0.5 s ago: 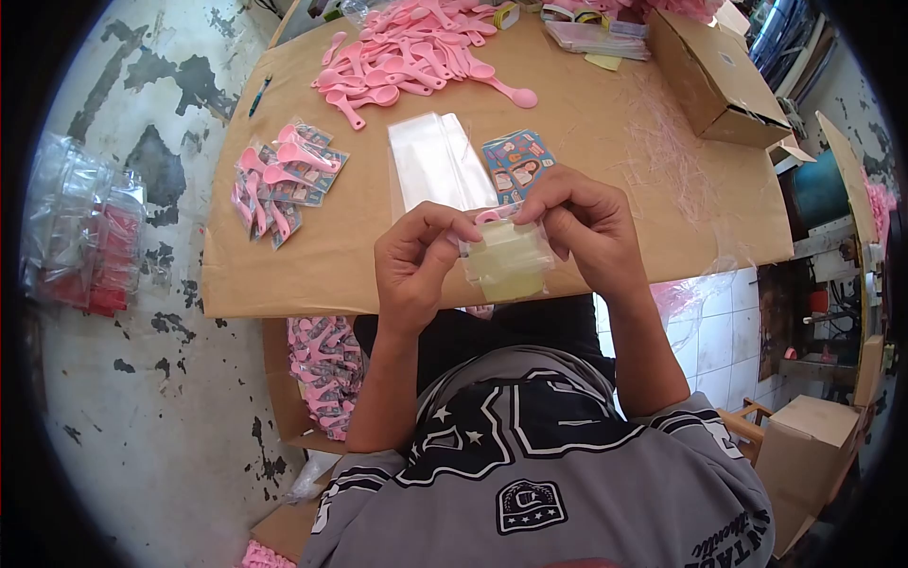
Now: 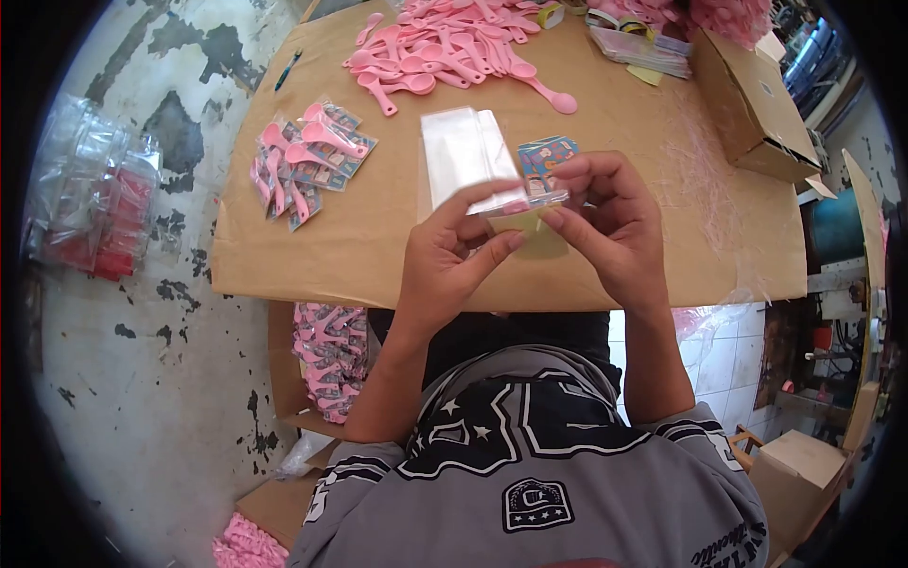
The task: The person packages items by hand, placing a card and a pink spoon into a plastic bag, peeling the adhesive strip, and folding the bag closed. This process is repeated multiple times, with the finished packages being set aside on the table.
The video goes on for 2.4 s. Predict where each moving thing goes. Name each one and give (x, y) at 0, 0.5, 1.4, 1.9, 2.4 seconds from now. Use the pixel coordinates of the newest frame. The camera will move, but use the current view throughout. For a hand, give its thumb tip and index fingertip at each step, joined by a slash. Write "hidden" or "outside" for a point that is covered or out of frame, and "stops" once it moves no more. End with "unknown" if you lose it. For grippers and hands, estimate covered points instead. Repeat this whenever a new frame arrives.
bagged card and pink spoon: (521, 213) (339, 131) (346, 119) stops
empty clear plastic bag: (450, 173) (450, 173) (392, 189) (356, 180) (391, 198)
blue illustrated card: (548, 168) (548, 168) (580, 165) (596, 152) (510, 197)
left hand: (517, 240)/(512, 186) (329, 172)/(327, 141) (404, 195)/(387, 172) (384, 186)/(382, 171) (429, 174)/(432, 159)
right hand: (551, 210)/(559, 175) (590, 170)/(608, 157) (603, 165)/(602, 166) (619, 159)/(612, 154) (535, 207)/(532, 195)

